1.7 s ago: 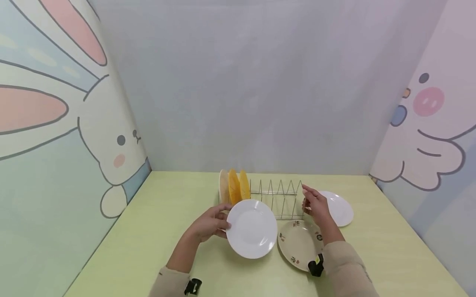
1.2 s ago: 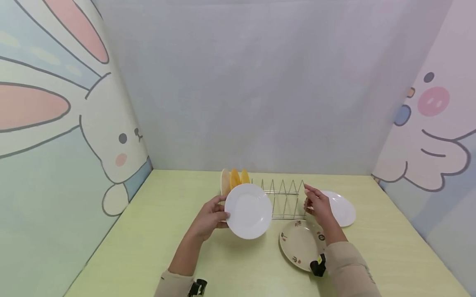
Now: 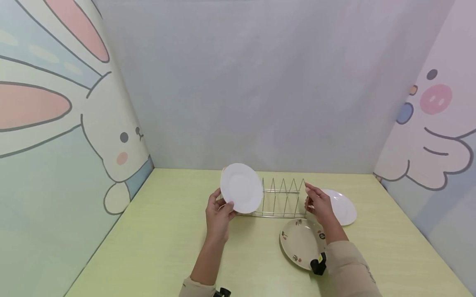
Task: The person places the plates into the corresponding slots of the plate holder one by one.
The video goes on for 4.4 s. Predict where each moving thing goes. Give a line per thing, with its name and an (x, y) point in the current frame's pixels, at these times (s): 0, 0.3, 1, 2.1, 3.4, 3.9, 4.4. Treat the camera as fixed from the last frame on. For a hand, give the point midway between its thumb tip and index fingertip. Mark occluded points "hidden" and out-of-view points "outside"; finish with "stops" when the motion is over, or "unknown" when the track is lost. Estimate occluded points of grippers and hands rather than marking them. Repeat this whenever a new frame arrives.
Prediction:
white plate: (242, 188) (239, 186) (248, 187) (257, 188) stops
left hand: (228, 197) (229, 196) (243, 197) (255, 198) (258, 207) (272, 216) (283, 223)
right hand: (309, 188) (309, 188) (309, 188) (308, 187) (312, 196) (314, 207) (324, 217)

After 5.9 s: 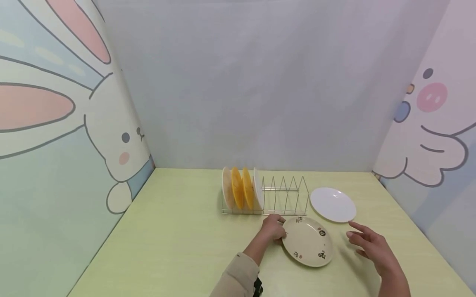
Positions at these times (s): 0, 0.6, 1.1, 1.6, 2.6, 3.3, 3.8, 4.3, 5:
beige patterned plate: (307, 241) (304, 240) (300, 239) (291, 231) (274, 210) (268, 193) (263, 182) (258, 176) (267, 182)
left hand: (286, 234) (286, 229) (283, 229) (271, 223) (253, 206) (248, 193) (246, 185) (248, 181) (263, 186)
right hand: (351, 231) (354, 221) (350, 225) (333, 224) (313, 200) (311, 189) stops

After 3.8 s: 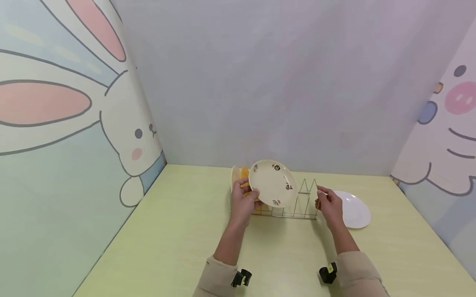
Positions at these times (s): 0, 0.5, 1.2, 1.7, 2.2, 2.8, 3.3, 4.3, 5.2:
left hand: (254, 185) (256, 181) (272, 186) (278, 191) (278, 190) (279, 193) (283, 201) (302, 214) (291, 201)
right hand: (320, 191) (320, 192) (320, 192) (320, 191) (319, 192) (319, 193) (326, 196) (352, 211) (362, 211)

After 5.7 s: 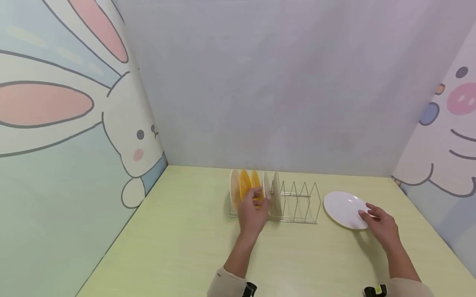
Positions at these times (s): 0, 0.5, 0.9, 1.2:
left hand: (267, 195) (245, 193) (231, 190) (226, 191)
right hand: (369, 211) (357, 208) (343, 209) (337, 212)

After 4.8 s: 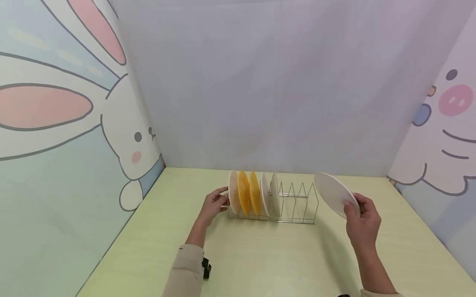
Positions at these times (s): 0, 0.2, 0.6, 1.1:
white plate: (336, 196) (334, 191) (321, 182) (301, 178)
right hand: (353, 200) (351, 195) (338, 191) (315, 189)

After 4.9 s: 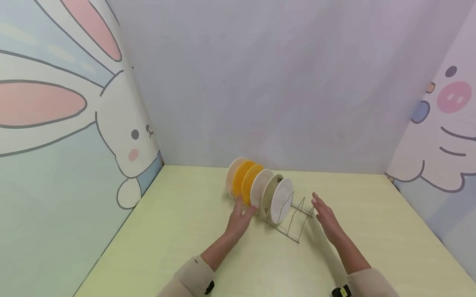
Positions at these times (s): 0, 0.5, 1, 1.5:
beige patterned plate: (271, 194) (269, 193) (266, 186) (266, 185)
white plate: (282, 200) (280, 202) (271, 206) (271, 207)
left hand: (248, 201) (248, 199) (246, 185) (246, 191)
right hand: (317, 198) (315, 203) (301, 225) (301, 204)

